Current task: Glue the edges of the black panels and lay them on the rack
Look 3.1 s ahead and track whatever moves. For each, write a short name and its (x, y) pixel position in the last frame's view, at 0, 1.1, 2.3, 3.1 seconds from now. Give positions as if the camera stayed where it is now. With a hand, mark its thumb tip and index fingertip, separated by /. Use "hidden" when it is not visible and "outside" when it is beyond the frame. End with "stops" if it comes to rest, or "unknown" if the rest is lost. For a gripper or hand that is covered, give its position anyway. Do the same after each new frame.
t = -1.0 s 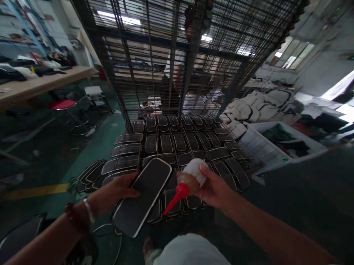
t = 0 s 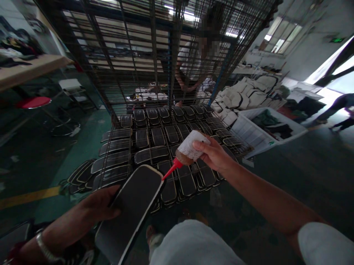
glue bottle with red nozzle: (190, 149) (186, 158) (181, 176) (170, 147)
black panel with white edging: hidden (134, 203) (131, 190) (148, 188)
right hand: (194, 142)/(192, 141) (190, 152)/(189, 150) (185, 178)/(185, 156) (170, 141)/(174, 140)

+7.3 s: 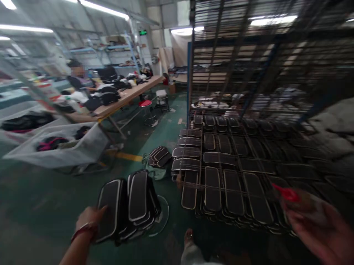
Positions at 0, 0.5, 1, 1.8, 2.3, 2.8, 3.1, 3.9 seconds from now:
glue bottle with red nozzle: hidden (290, 201) outside outside outside outside outside outside
black panel with white edging: hidden hidden (216, 193) (253, 201) (252, 194) (253, 191) (259, 191) (254, 194)

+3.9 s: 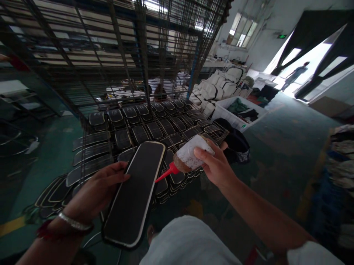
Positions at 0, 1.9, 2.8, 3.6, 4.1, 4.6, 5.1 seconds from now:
glue bottle with red nozzle: (191, 155) (184, 171) (187, 148) (185, 188) (190, 171) (184, 179) (180, 171)
black panel with white edging: (134, 194) (134, 184) (134, 213) (136, 204) (127, 184) (127, 179) (114, 172)
left hand: (136, 179)/(132, 167) (121, 186)/(115, 178) (131, 200)/(128, 185) (130, 193)/(130, 180) (115, 191)/(105, 186) (120, 188)/(109, 183) (117, 183)/(108, 179)
right hand: (193, 149)/(195, 145) (189, 162)/(186, 162) (188, 144)/(192, 140) (188, 187)/(186, 168) (192, 169)/(194, 158) (188, 180)/(192, 161) (185, 165)/(185, 161)

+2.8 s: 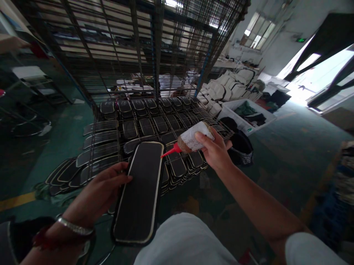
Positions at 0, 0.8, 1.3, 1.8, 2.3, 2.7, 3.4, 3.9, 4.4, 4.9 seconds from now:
glue bottle with red nozzle: (194, 138) (188, 174) (194, 160) (187, 167) (184, 161) (165, 165) (172, 165) (200, 129) (201, 131) (201, 139)
black panel with white edging: (139, 192) (141, 186) (133, 167) (133, 163) (122, 156) (149, 152) (143, 171) (134, 178) (134, 183) (137, 185)
left hand: (137, 180)/(135, 167) (136, 175)/(136, 163) (122, 172)/(114, 166) (126, 170)/(117, 164) (124, 166)/(116, 160) (154, 158)/(152, 160) (137, 168)/(144, 159) (131, 179)/(142, 166) (132, 182)/(143, 171) (137, 181)/(145, 171)
right hand: (195, 134)/(198, 131) (191, 173)/(190, 157) (196, 158)/(199, 149) (191, 168)/(196, 152) (190, 155)/(189, 152) (174, 156)/(168, 157) (177, 153)/(168, 157) (208, 122)/(203, 123) (204, 126)/(204, 118) (206, 132)/(206, 131)

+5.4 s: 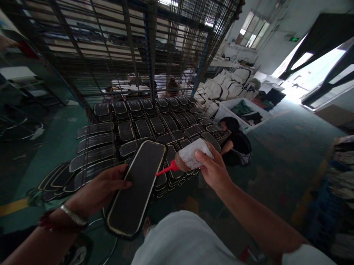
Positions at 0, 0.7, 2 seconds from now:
glue bottle with red nozzle: (191, 156) (187, 177) (177, 144)
black panel with white edging: (137, 188) (138, 181) (150, 180)
left hand: (138, 184)/(144, 171) (139, 177)/(144, 164) (145, 184)/(148, 170)
right hand: (195, 151)/(197, 145) (188, 182)/(192, 157) (179, 141)/(183, 137)

